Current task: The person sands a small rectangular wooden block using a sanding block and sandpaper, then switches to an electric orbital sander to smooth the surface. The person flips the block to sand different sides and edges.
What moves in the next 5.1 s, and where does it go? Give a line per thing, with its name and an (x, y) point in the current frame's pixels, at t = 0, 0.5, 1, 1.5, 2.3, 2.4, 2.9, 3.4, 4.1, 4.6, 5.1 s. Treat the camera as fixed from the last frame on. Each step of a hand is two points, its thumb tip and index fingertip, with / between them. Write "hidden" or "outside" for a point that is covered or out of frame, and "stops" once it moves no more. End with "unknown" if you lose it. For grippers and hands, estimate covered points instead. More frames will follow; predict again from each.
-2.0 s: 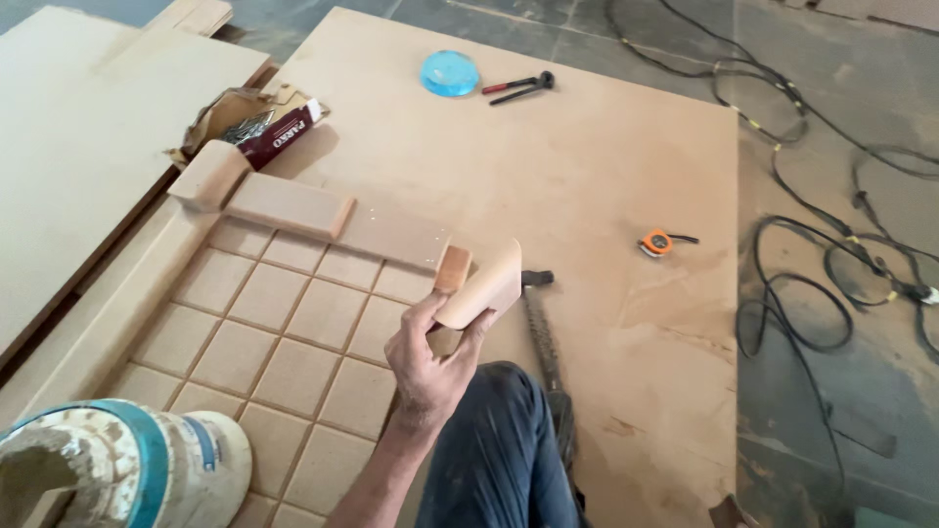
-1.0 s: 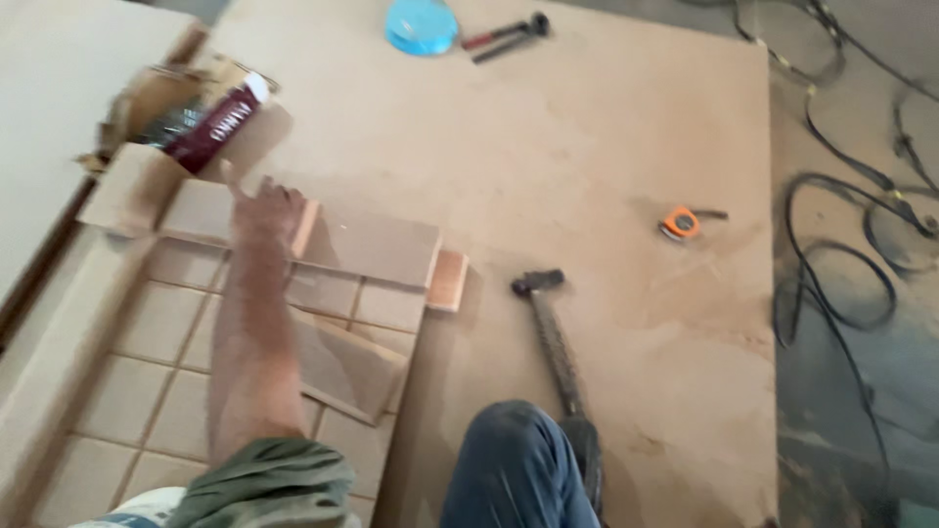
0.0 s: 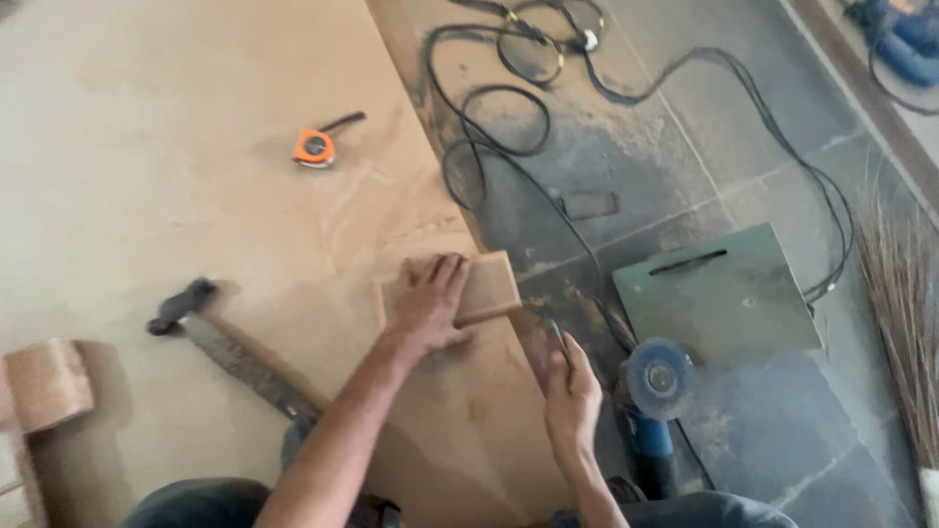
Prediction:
beveled wooden block: (449, 292) (446, 275) (437, 267) (441, 269) (458, 311) (482, 323) (484, 376) (511, 417) (576, 485) (591, 482) (532, 402)
reddish-brown sandpaper piece: (556, 342) (510, 278) (506, 263) (508, 284) (552, 353) (571, 371) (566, 394) (573, 409) (579, 424) (537, 439) (537, 439)
left hand: (472, 339)/(466, 256) (497, 315)/(468, 250) (495, 311)/(471, 250) (497, 312)/(473, 246) (492, 351)/(478, 273) (501, 359)/(480, 294) (480, 352)/(456, 358) (521, 397)/(501, 369) (571, 446)/(546, 410) (568, 465)/(545, 432) (457, 411)/(391, 403)
right hand: (560, 353)/(566, 334) (516, 312)/(512, 280) (517, 301)/(502, 264) (517, 311)/(507, 275) (580, 359)/(576, 345) (593, 378)/(591, 360) (586, 395)/(572, 390) (594, 403)/(574, 391) (592, 413)/(578, 380) (571, 416)/(572, 358) (579, 410)/(602, 359)

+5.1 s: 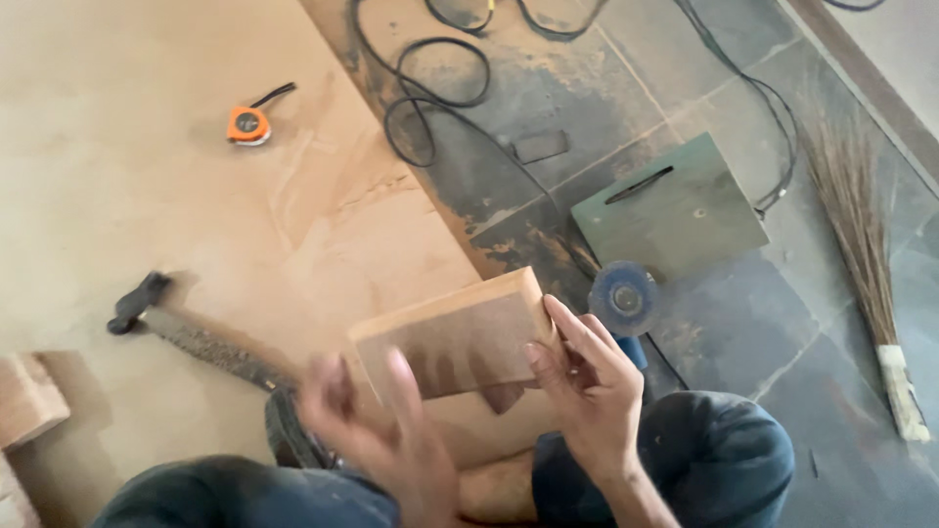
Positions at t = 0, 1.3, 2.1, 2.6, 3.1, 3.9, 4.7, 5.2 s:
beveled wooden block: (455, 339) (400, 308) (327, 261) (318, 238) (321, 239) (320, 243) (328, 246) (321, 251)
blue electric disc sander: (625, 326) (628, 339) (679, 229) (670, 247) (662, 247) (571, 294) (589, 291) (574, 289)
left hand: (407, 368)/(339, 367) (386, 318)/(426, 249) (344, 267)/(381, 205) (337, 250)/(373, 189) (325, 246)/(366, 199) (321, 247)/(358, 204) (325, 253)/(368, 211) (319, 258)/(365, 217)
right hand: (527, 352)/(546, 300) (629, 371)/(638, 338) (675, 236)/(661, 199) (723, 235)/(658, 220) (730, 209)/(644, 217) (529, 334)/(583, 239) (543, 321)/(599, 230) (543, 321)/(587, 234)

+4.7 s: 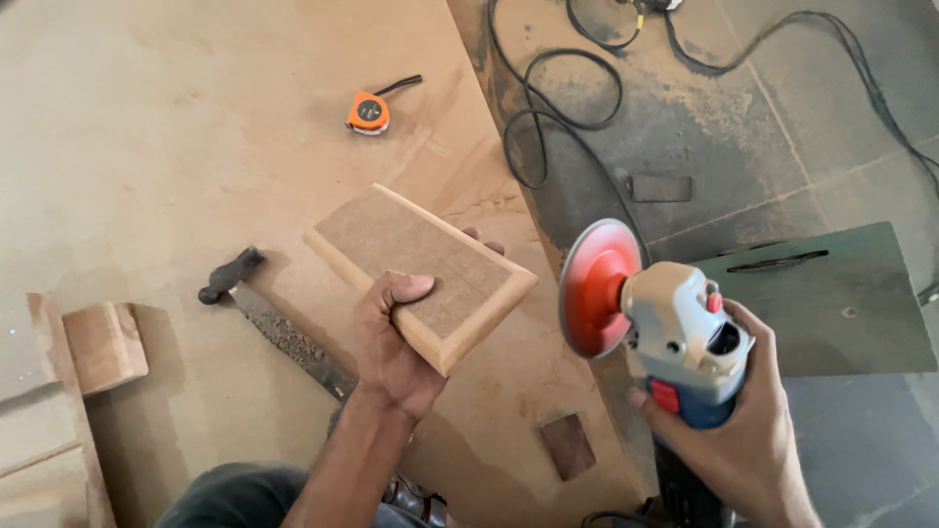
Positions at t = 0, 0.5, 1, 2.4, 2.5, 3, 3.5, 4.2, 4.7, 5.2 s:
beveled wooden block: (420, 271) (412, 275) (418, 278) (415, 275) (418, 272) (419, 275) (407, 270) (382, 258) (385, 259) (363, 248)
blue electric disc sander: (685, 359) (667, 352) (658, 361) (620, 387) (593, 411) (675, 337) (590, 406) (601, 402) (707, 347) (617, 405)
left hand: (419, 284)/(465, 236) (410, 287)/(461, 242) (406, 277)/(454, 240) (416, 277)/(459, 244) (417, 278)/(464, 247) (417, 281)/(465, 241) (417, 285)/(464, 244) (407, 287)/(445, 231) (408, 299)/(453, 232) (410, 295)/(449, 223)
right hand: (637, 393)/(723, 302) (635, 391)/(706, 302) (617, 409)/(700, 309) (600, 446)/(671, 327) (583, 477)/(644, 347) (634, 371)/(703, 280) (587, 471)/(642, 341) (597, 469)/(652, 340) (661, 378)/(739, 300) (600, 463)/(664, 339)

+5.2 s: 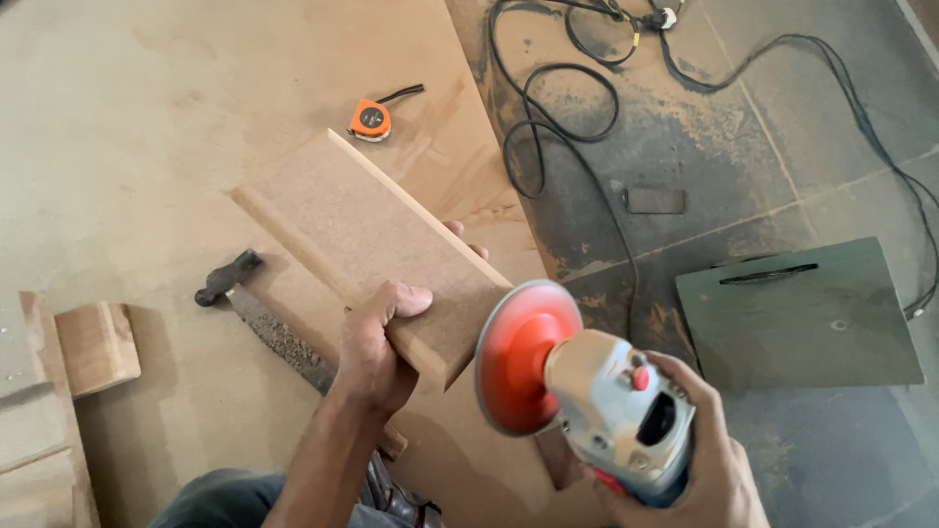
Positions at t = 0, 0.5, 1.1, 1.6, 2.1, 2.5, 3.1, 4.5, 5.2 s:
beveled wooden block: (370, 252) (381, 252) (385, 263) (398, 269) (401, 273) (417, 269) (446, 253) (453, 329) (451, 277)
blue electric disc sander: (613, 414) (678, 363) (608, 389) (652, 365) (588, 412) (681, 353) (697, 346) (674, 340) (646, 341)
left hand: (415, 299)/(453, 231) (417, 303)/(458, 237) (406, 290)/(445, 236) (404, 287)/(453, 238) (407, 288)/(453, 242) (445, 303)/(479, 253) (500, 309)/(492, 293) (494, 312)/(461, 258) (431, 268)/(421, 257)
right hand: (596, 472)/(660, 349) (631, 404)/(708, 310) (587, 445)/(658, 343) (616, 421)/(683, 328) (564, 466)/(632, 354) (641, 382)/(711, 311) (660, 370)/(717, 317) (646, 364)/(689, 330) (636, 350)/(623, 356)

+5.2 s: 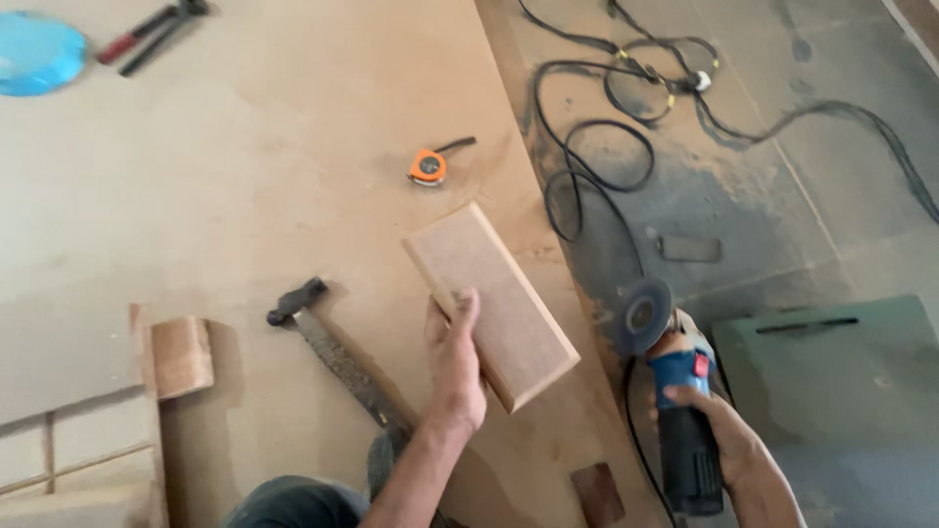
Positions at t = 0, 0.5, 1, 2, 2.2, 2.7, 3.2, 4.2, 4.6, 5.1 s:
beveled wooden block: (491, 305) (476, 300) (478, 306) (463, 324) (463, 321) (516, 320) (511, 322) (510, 318) (511, 318) (514, 330)
reddish-brown sandpaper piece: (597, 494) (597, 494) (597, 494) (611, 482) (610, 476) (626, 291) (593, 268) (589, 265) (586, 263) (587, 292)
blue electric disc sander: (679, 381) (668, 365) (681, 366) (705, 374) stops
left hand: (474, 296)/(464, 285) (450, 298)/(450, 286) (448, 299)/(454, 292) (519, 362)/(499, 299) (516, 367)/(502, 285) (576, 357)/(555, 281) (566, 341)/(557, 278) (572, 343)/(558, 281) (570, 347)/(560, 284) (568, 355)/(558, 288)
right hand: (668, 390)/(655, 396) (665, 389)/(661, 393) (662, 390)/(668, 392) (599, 501)/(633, 468) (599, 500)/(614, 467) (611, 319)/(612, 297) (581, 323)/(576, 301) (591, 353)/(581, 309) (591, 328)/(582, 298) (603, 368)/(587, 331)

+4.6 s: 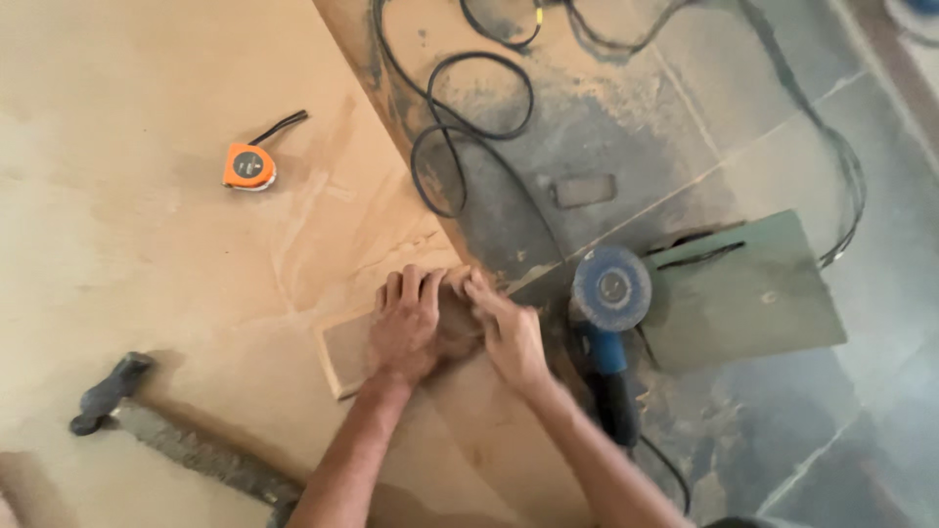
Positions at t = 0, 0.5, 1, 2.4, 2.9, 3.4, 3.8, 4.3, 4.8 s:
beveled wooden block: (396, 331) (403, 342) (408, 339) (415, 348) (415, 344) (414, 346) (416, 338) (422, 338) (422, 345)
reddish-brown sandpaper piece: (472, 283) (480, 333) (490, 326) (487, 312) (481, 290) (493, 337) (503, 338) (510, 325) (492, 290)
left hand: (469, 347)/(445, 276) (469, 354)/(443, 279) (482, 342)/(449, 279) (477, 354)/(462, 289) (468, 341)/(458, 288) (461, 336)/(455, 282) stops
right hand: (488, 318)/(473, 286) (509, 365)/(485, 328) (504, 345)/(495, 320) (508, 354)/(491, 310) (500, 327)/(481, 289) (513, 381)/(490, 333) (516, 361)/(504, 330) (513, 343)/(509, 314) (500, 308)/(495, 284)

